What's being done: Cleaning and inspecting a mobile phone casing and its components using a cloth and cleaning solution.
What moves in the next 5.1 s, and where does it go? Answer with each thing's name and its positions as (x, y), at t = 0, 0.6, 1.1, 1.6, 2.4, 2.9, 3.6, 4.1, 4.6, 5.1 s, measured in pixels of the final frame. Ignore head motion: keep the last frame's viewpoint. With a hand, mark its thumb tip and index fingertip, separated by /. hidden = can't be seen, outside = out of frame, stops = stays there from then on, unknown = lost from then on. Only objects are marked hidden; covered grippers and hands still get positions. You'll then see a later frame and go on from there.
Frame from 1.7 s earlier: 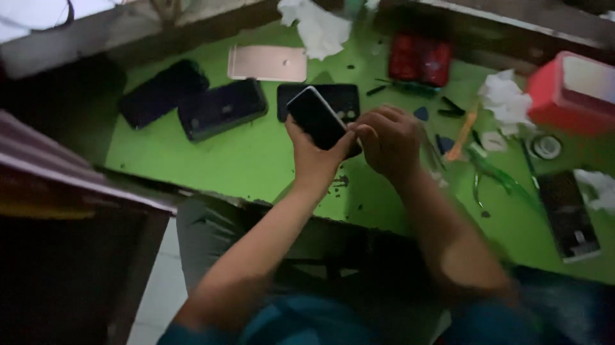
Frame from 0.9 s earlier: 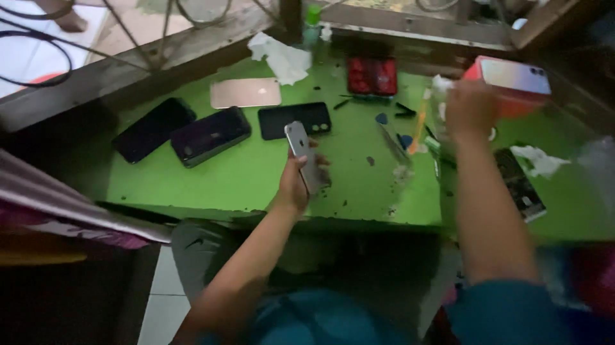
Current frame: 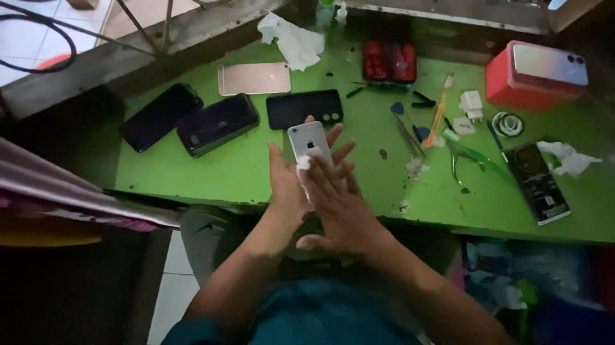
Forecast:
silver iPhone with black screen: (311, 153) (300, 163) (300, 168) (302, 162) (302, 154) (292, 154) (280, 131) (304, 115) (304, 103) (307, 108)
crumpled white cleaning tissue: (306, 163) (294, 139) (289, 150) (313, 169) (353, 161) (300, 156) (360, 158) (381, 178) stops
small clear glass bottle: (338, 34) (338, 34) (338, 34) (338, 34) (338, 34) (338, 34) (338, 34) (338, 34) (336, 37) (333, 73)
white dropper cap with glass pipette: (341, 14) (341, 14) (341, 14) (341, 14) (341, 14) (341, 14) (341, 14) (341, 14) (340, 18) (349, 51)
left hand: (269, 129)/(337, 119) (258, 144)/(316, 130) (251, 155)/(303, 132) (270, 138)/(318, 135) (272, 140)/(278, 121) (252, 152)/(285, 126) (247, 110)/(256, 93) (302, 95)/(290, 75) (316, 106)/(295, 87) (345, 92)/(320, 48)
right hand: (294, 255)/(300, 171) (290, 206)/(291, 144) (297, 232)/(285, 159) (307, 230)/(314, 173) (355, 171)/(357, 160) (283, 232)/(298, 145) (366, 173)/(357, 163) (362, 116)/(369, 94) (335, 26)/(350, 4) (342, 45)/(363, 59)

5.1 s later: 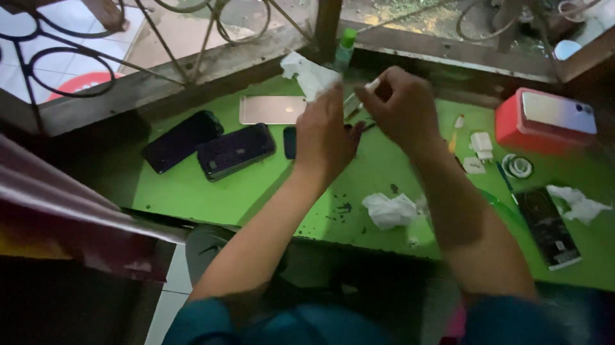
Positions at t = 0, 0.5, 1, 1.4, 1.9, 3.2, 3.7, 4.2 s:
silver iPhone with black screen: (326, 139) (329, 145) (329, 145) (329, 145) (329, 145) (329, 145) (337, 134) (345, 156)
small clear glass bottle: (352, 107) (392, 156) (394, 143) (391, 137) (391, 131) (355, 88) (351, 96) (351, 96)
white dropper cap with glass pipette: (369, 89) (406, 141) (412, 135) (412, 126) (412, 115) (434, 74) (437, 103) (401, 119)
left hand: (362, 125)/(341, 84) (415, 171)/(406, 157) (408, 151)/(400, 135) (413, 144)/(405, 132) (408, 139)/(396, 118) (363, 105)/(352, 76) (346, 143)/(315, 119) (327, 129)/(343, 128)
right hand: (363, 84)/(381, 96) (388, 143)/(397, 144) (411, 143)/(431, 99) (404, 134)/(419, 104) (413, 110)/(423, 88) (448, 66)/(450, 60) (453, 97)/(452, 94) (396, 119)/(416, 103)

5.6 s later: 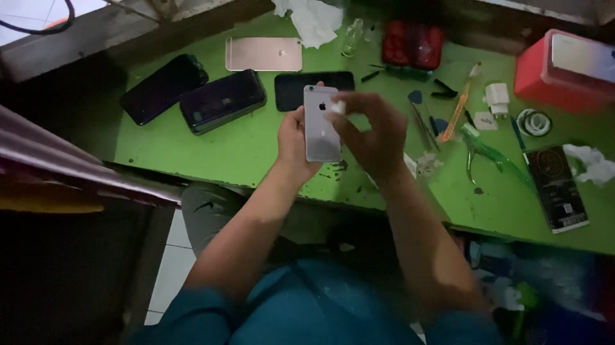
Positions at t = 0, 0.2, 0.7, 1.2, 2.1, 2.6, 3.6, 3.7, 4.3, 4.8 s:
silver iPhone with black screen: (322, 124) (322, 126) (320, 122) (315, 119) (324, 146) (311, 157) (300, 145) (295, 154) (282, 141) (285, 144)
crumpled white cleaning tissue: (407, 167) (407, 167) (407, 167) (407, 167) (379, 157) (319, 138) (297, 105) (292, 119) (288, 131) (305, 141)
white dropper cap with glass pipette: (337, 108) (340, 72) outside outside hidden hidden (355, 17) stops
left hand: (305, 107)/(320, 86) (304, 108)/(320, 87) (301, 106)/(318, 82) (302, 105)/(319, 82) (300, 125)/(326, 106) (302, 141)/(323, 136) (294, 133)/(307, 137) (288, 122)/(304, 126) (280, 124)/(299, 119) (271, 129)/(292, 111)
right hand: (331, 111)/(340, 100) (333, 76)/(344, 65) outside outside (389, 164)/(387, 159) (299, 216)/(318, 147) (281, 187)/(296, 115) (292, 195)/(294, 129) (283, 225)/(295, 141) (291, 222)/(305, 149)

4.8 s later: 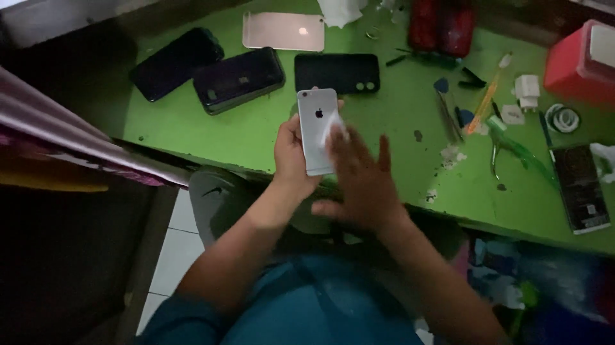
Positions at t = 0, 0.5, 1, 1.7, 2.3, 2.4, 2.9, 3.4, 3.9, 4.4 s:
silver iPhone with black screen: (319, 131) (313, 132) (313, 120) (314, 118) (332, 115) (334, 114) (317, 121) (328, 127) (323, 123) (332, 133)
crumpled white cleaning tissue: (333, 129) (326, 164) (300, 99) (335, 133) (338, 112) (340, 99) (358, 136) (331, 133) (319, 150) (329, 111)
left hand: (296, 115)/(319, 97) (298, 113)/(310, 123) (290, 118)/(306, 111) (277, 98)/(321, 94) (330, 110)/(315, 75) (330, 112)/(312, 74) (302, 94)/(324, 86) (280, 100)/(322, 83) (270, 102)/(315, 81) (276, 96)/(335, 83)
right hand: (310, 215)/(328, 139) (288, 249)/(296, 173) (263, 179)/(276, 105) (323, 179)/(335, 143) (325, 167)/(336, 115) (339, 144)/(339, 99) (368, 145)/(365, 135) (315, 199)/(334, 135) (310, 222)/(322, 161) (310, 188)/(332, 118)

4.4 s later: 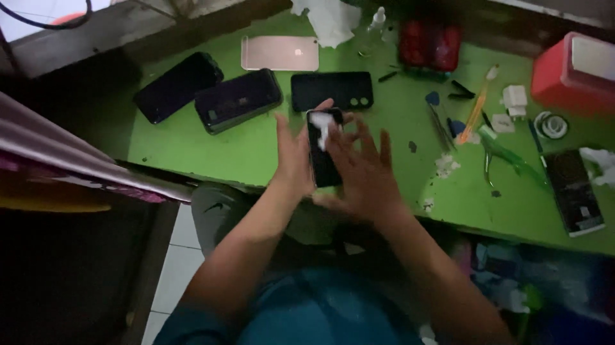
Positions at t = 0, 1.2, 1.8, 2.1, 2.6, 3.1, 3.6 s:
silver iPhone with black screen: (327, 148) (322, 142) (334, 125) (340, 86) (343, 86) (351, 105) (351, 105)
crumpled white cleaning tissue: (323, 127) (361, 170) (507, 116) stops
left hand: (272, 115)/(328, 101) (272, 118)/(318, 98) (300, 108)/(314, 85) (325, 73)/(324, 52) (336, 82)/(319, 68) (368, 55)/(353, 31) (388, 40)/(373, 35)
right hand: (308, 202)/(326, 134) (379, 193)/(374, 179) (344, 158)/(355, 121) (357, 116)/(348, 105) (352, 90)/(354, 86) (357, 94)/(363, 90) (386, 26)/(377, 18)

